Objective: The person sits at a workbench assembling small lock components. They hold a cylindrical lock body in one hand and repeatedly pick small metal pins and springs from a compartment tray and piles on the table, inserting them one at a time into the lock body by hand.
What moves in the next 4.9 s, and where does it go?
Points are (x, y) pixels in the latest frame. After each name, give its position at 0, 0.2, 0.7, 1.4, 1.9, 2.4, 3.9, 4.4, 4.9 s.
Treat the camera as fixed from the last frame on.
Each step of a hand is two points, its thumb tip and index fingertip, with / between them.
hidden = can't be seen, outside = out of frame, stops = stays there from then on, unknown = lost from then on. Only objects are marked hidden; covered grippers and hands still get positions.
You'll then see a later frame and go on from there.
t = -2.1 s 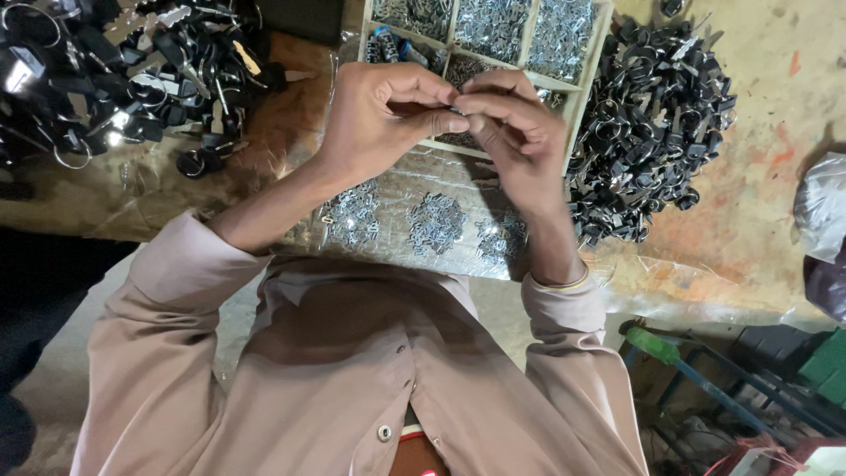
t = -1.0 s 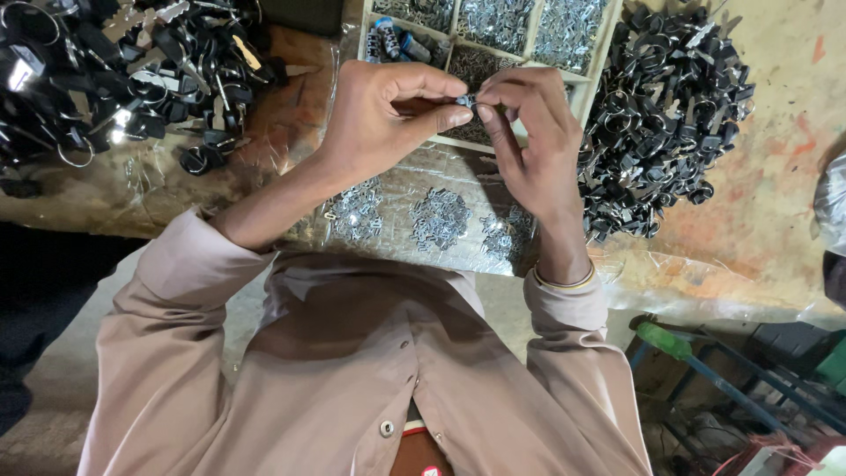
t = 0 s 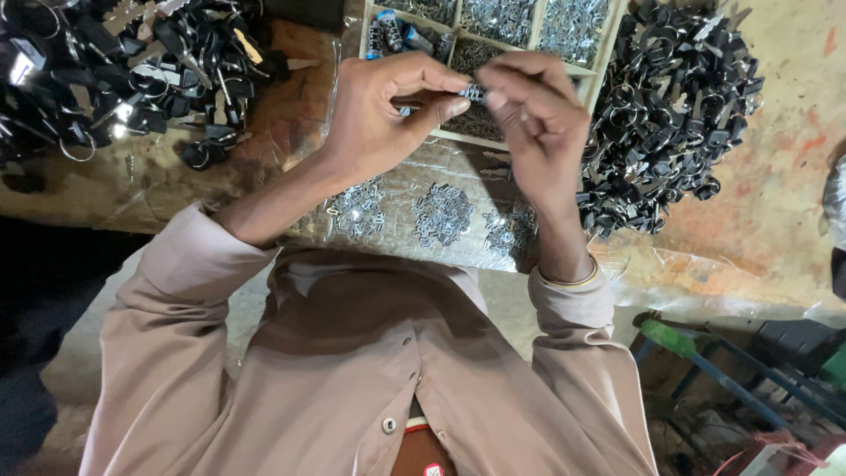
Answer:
lock cylinder with blue end: (473, 93) (476, 94) (476, 93) (475, 95) (475, 94) (471, 94) (454, 103) (378, 238) (420, 256)
left hand: (462, 102)/(464, 84) (460, 101)/(462, 82) (459, 101)/(461, 85) (461, 102)/(463, 84) (463, 105)/(463, 85) (451, 106)/(459, 85) (431, 111)/(423, 94) (366, 248)/(363, 226) (408, 269)/(408, 251)
right hand: (493, 103)/(490, 88) (485, 105)/(491, 83) (493, 96)/(499, 84) (495, 97)/(496, 84) (495, 106)/(495, 85) (485, 111)/(487, 88) (486, 211)/(504, 210) (431, 274)/(436, 258) (453, 271)/(454, 261)

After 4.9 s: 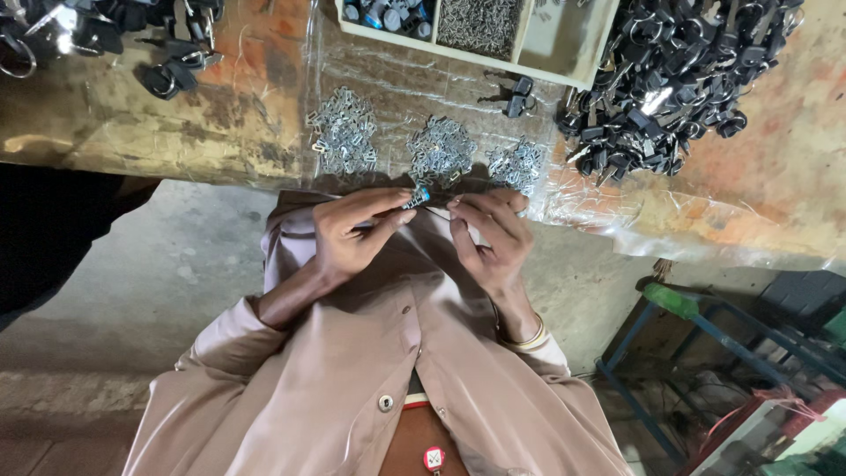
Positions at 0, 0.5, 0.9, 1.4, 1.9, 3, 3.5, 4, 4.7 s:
lock cylinder with blue end: (416, 198) (416, 198) (422, 200) (424, 202) (420, 199) (436, 225) (418, 202) (416, 198) (428, 207)
left hand: (404, 213)/(404, 193) (406, 214)/(406, 192) (409, 218)/(410, 204) (409, 217)/(410, 198) (410, 215)/(408, 195) (424, 237)/(426, 218) (403, 215)/(404, 198) (403, 213)/(403, 193) (410, 224)/(415, 210)
right hand: (453, 214)/(454, 202) (437, 205)/(436, 192) (434, 219)/(437, 206) (463, 215)/(496, 180) (451, 221)/(454, 213) (443, 236)/(449, 216) (459, 211)/(491, 175) (448, 221)/(451, 212) (430, 225)/(435, 212)

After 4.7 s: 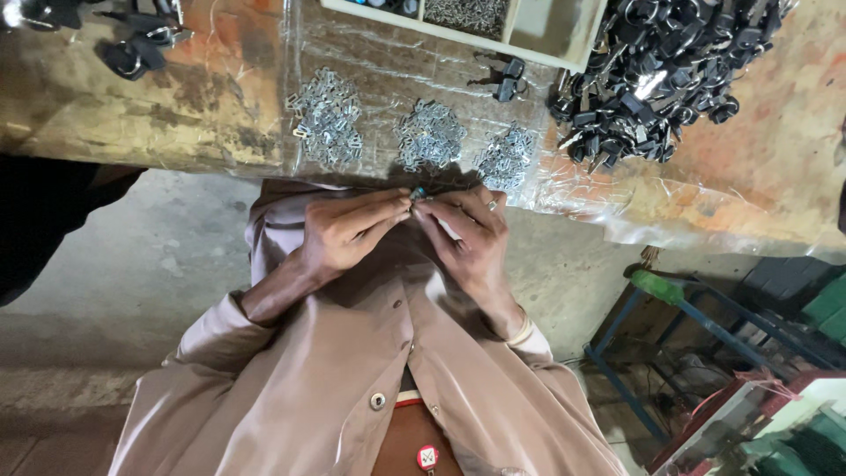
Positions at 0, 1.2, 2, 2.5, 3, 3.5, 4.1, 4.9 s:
lock cylinder with blue end: (416, 196) (404, 191) (343, 179) (373, 186) (323, 178) (339, 178) (377, 185) (395, 210)
left hand: (398, 213)/(403, 199) (387, 206)/(389, 188) (332, 197)/(326, 178) (367, 202)/(358, 183) (315, 196)/(304, 180) (333, 195)/(323, 177) (369, 200)/(362, 184) (393, 215)/(392, 197)
right hand: (419, 214)/(424, 200) (412, 207)/(424, 190) (377, 200)/(370, 190) (380, 202)/(388, 192) (362, 206)/(359, 176) (376, 203)/(374, 187) (386, 196)/(398, 185) (478, 122)/(492, 93)

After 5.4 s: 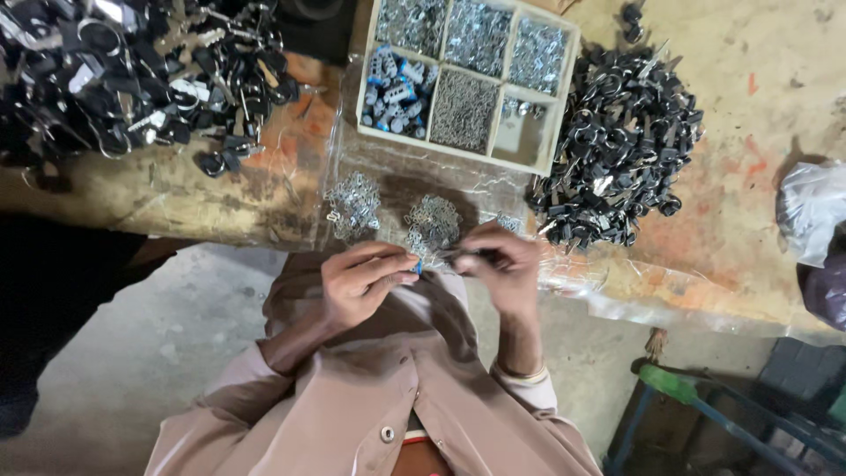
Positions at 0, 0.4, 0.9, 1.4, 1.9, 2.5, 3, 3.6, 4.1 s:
black-headed keys on a ring: (469, 255) (452, 266) (451, 265) hidden hidden hidden hidden hidden hidden
lock cylinder with blue end: hidden hidden hidden hidden hidden (399, 83) (410, 92) (454, 92) (459, 101)
black-headed keys on a ring: hidden hidden hidden hidden (562, 216) (502, 190) (479, 180) stops
left hand: (409, 273)/(410, 257) (399, 274)/(404, 262) (404, 280)/(392, 264) (407, 307)/(397, 257) (392, 162)/(389, 141) (406, 97)/(384, 93) (416, 104)/(407, 89) (447, 106)/(451, 79) (452, 112)/(453, 89)
right hand: (463, 258)/(472, 241) (435, 275)/(439, 260) (430, 282)/(425, 269) (579, 129)/(585, 121) (571, 214)/(579, 203) (507, 189)/(512, 177) (502, 149)/(505, 140) (487, 108)/(492, 96) (482, 103)/(485, 96)

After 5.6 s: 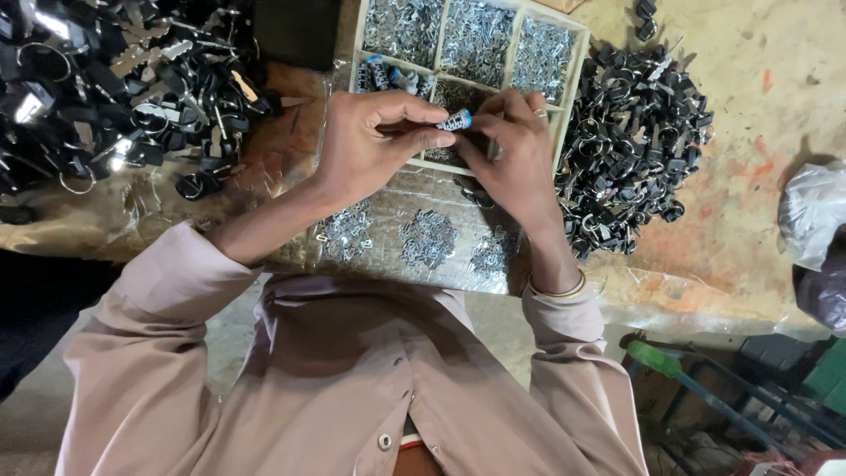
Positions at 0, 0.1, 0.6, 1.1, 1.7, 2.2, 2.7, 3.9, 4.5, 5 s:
right hand: (463, 139)/(475, 126) (468, 134)/(478, 123) (462, 130)/(459, 121) (457, 129)/(456, 123) (466, 126)/(469, 121) (467, 123)/(462, 121) (471, 124)/(461, 116) (462, 128)/(452, 115) (478, 124)/(482, 116) (468, 127)/(468, 115)

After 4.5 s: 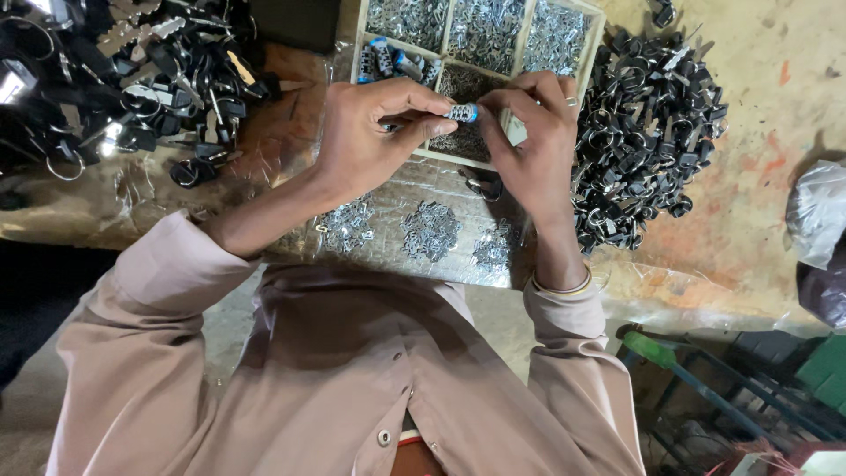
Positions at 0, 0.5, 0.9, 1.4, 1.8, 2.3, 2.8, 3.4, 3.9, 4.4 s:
lock cylinder with blue end: (460, 114) (459, 116) (458, 117) (457, 109) (457, 111) (377, 251) (390, 274) (407, 271) (412, 274) (404, 274)
left hand: (447, 122)/(446, 105) (447, 125)/(444, 110) (447, 124)/(444, 108) (445, 116)/(445, 102) (447, 121)/(441, 102) (369, 259)/(367, 236) (382, 282)/(379, 266) (399, 282)/(397, 267) (397, 285)/(399, 273) (395, 286)/(393, 269)
right hand: (486, 113)/(490, 104) (476, 116)/(476, 104) (473, 117)/(470, 105) (539, 113)/(523, 83) (486, 235)/(521, 253) (434, 291)/(452, 266) (418, 285)/(417, 274) (439, 278)/(443, 271) (418, 284)/(429, 275) (435, 293)/(463, 261)

